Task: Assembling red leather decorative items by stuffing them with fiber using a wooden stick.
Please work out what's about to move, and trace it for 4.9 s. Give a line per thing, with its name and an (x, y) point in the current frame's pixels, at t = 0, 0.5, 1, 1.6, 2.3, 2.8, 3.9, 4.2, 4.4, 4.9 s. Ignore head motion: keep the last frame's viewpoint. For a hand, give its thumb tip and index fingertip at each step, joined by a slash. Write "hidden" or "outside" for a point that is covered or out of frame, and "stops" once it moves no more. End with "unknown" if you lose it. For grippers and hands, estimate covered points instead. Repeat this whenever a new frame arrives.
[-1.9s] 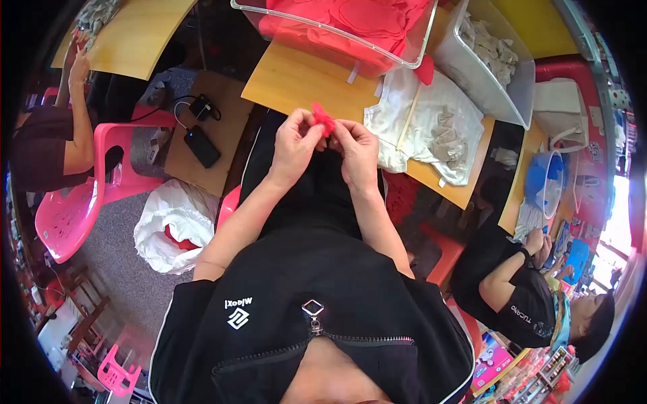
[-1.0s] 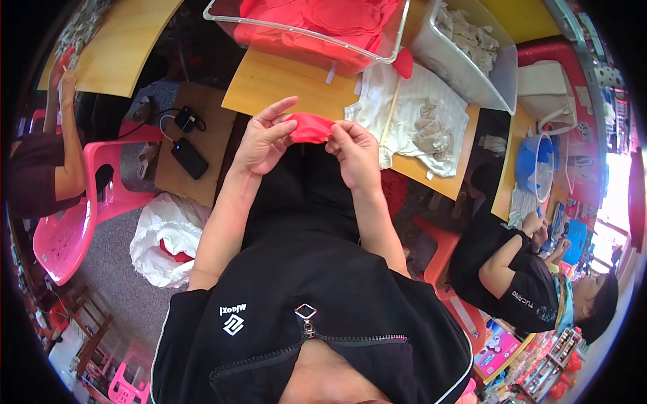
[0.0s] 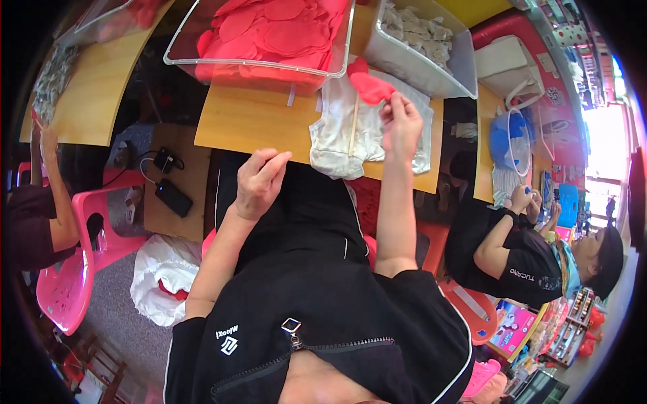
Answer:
red leather piece: hidden hidden (303, 28) (278, 31) (297, 145) (295, 148) (270, 156) (272, 161) (268, 161) (266, 171)
left hand: (283, 162)/(288, 156) (281, 179)/(282, 174) (279, 174)/(279, 169) (273, 152)/(271, 136) (275, 156)/(282, 152) (275, 155)/(279, 154) (263, 156)/(266, 151) (254, 157)/(256, 152) (255, 162)/(258, 156) (255, 168)/(259, 158)
right hand: (398, 95)/(393, 93) (355, 27)/(355, 21) (299, 34)/(300, 22) (290, 33)/(293, 26) (305, 133)/(301, 135) (304, 141)/(301, 138) (291, 142)/(286, 137) (286, 149)/(284, 149) (280, 153)/(282, 149) (274, 169)/(272, 170)

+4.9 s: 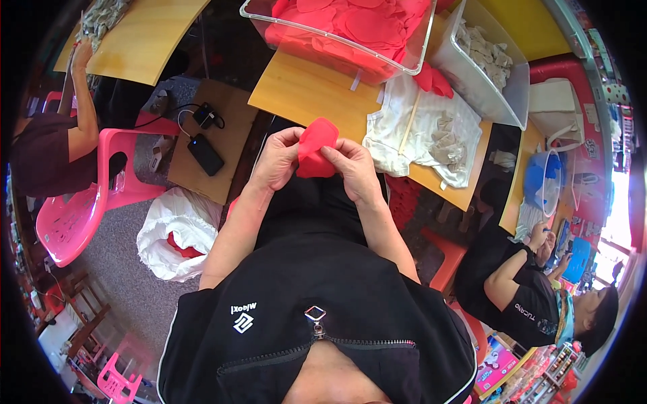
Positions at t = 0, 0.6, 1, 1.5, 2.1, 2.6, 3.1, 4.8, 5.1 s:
red leather piece: (317, 147) (295, 145) (302, 141) (313, 146) (317, 153) (311, 135) (316, 133) (284, 128) (292, 132)
left hand: (308, 141)/(313, 132) (295, 130)/(297, 124) (303, 127)/(304, 122) (310, 143)/(311, 133) (310, 139)/(323, 137) (314, 141)/(310, 138) (310, 136)/(310, 128) (288, 134)/(288, 128) (293, 136)/(297, 127)
right hand: (327, 147)/(323, 147) (303, 161)/(303, 161) (306, 147)/(313, 136) (323, 141)/(328, 138) (325, 137)/(323, 131) (323, 141)/(327, 137) (325, 139)/(320, 143) (302, 145)/(305, 134) (304, 144)/(307, 139)

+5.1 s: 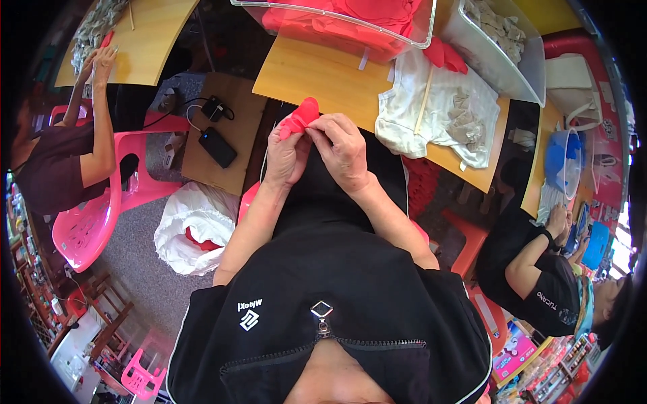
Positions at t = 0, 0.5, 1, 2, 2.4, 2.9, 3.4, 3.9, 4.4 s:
red leather piece: (299, 117) (299, 123) (311, 131) (340, 118) (314, 116) (332, 119) (446, 70) (460, 60) hidden
left hand: (300, 122)/(304, 112) (299, 124)/(305, 116) (312, 128)/(320, 127) (328, 128)/(328, 117) (308, 118)/(302, 124) (312, 109)/(317, 106) (293, 109)/(307, 103) (310, 140)/(319, 137) (321, 141)/(330, 140)
right hand: (313, 129)/(315, 123) (310, 137)/(314, 131) (323, 129)/(321, 128) (340, 120)/(337, 117) (332, 126)/(333, 125) (354, 123)/(357, 123) (467, 89)/(465, 88) (483, 68)/(487, 69) outside

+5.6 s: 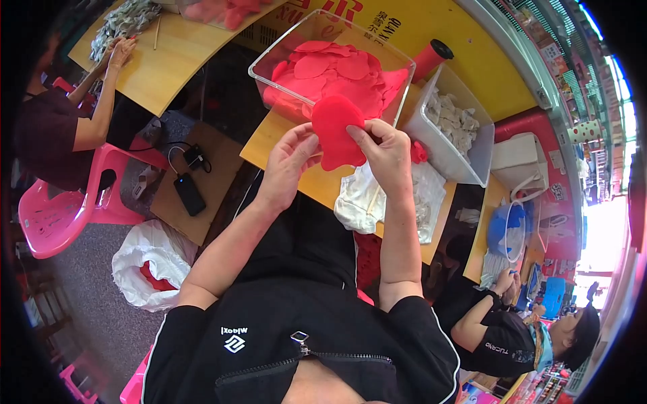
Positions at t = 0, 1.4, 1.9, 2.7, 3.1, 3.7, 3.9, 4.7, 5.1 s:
red leather piece: (339, 130) (302, 172) (300, 176) (298, 183) (300, 197) (290, 198) (289, 196) (286, 186) (295, 194)
left hand: (310, 137)/(312, 121) (286, 167)/(295, 163) (290, 175)/(292, 179) (285, 178)/(289, 174) (296, 190)/(303, 184) (294, 188)/(295, 184) (290, 183)/(293, 179) (286, 180)/(287, 173) (287, 191)/(294, 192)
right hand: (350, 128)/(353, 127) (310, 166)/(309, 164) (315, 177)/(323, 166) (319, 174)/(315, 168) (309, 182)/(308, 181) (309, 182)/(303, 185) (307, 184)/(305, 183) (294, 180)/(296, 180) (298, 182)/(297, 181)

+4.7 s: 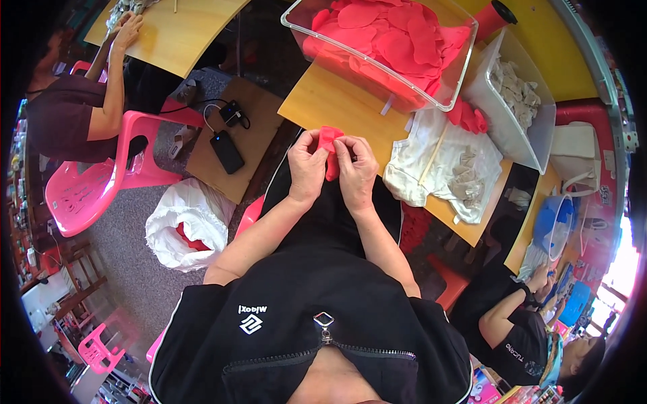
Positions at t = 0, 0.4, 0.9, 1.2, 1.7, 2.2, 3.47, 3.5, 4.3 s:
red leather piece: (330, 147) (339, 158) (330, 147) (326, 146) (322, 140) (322, 151) (313, 151) (314, 150) (318, 159)
left hand: (329, 141)/(331, 133) (330, 154)/(338, 155) (330, 150)/(334, 146) (323, 152)/(319, 144) (317, 142)/(314, 132) (316, 155)/(316, 147) (319, 154)/(321, 151) (319, 154)/(321, 151) (323, 162)/(324, 156)

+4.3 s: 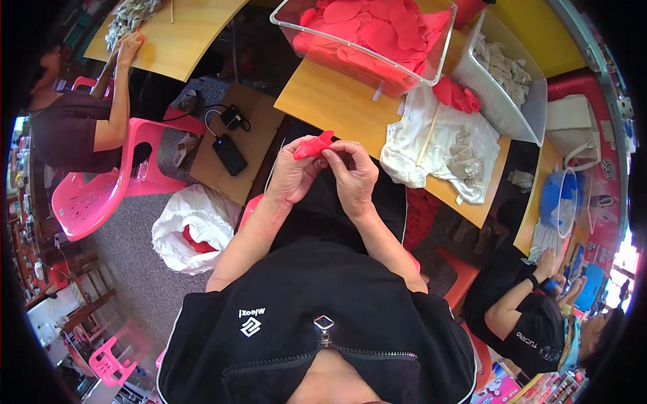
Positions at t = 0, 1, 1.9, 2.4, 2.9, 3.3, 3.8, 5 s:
red leather piece: (313, 145) (320, 144) (340, 134) (326, 130) (331, 133) (343, 142) (464, 99) hidden
left hand: (319, 146)/(319, 141) (320, 141)/(329, 143) (337, 142)/(339, 135) (315, 130)/(315, 132) (323, 125)/(326, 119) (310, 130)/(315, 116) (312, 153)/(320, 148) (313, 105)/(327, 104)
right hand: (326, 153)/(331, 149) (332, 141)/(330, 141) (350, 134)/(348, 132) (337, 138)/(341, 134) (347, 135)/(351, 131) (379, 137)/(375, 134) (479, 111)/(479, 112) (383, 67)/(370, 62)

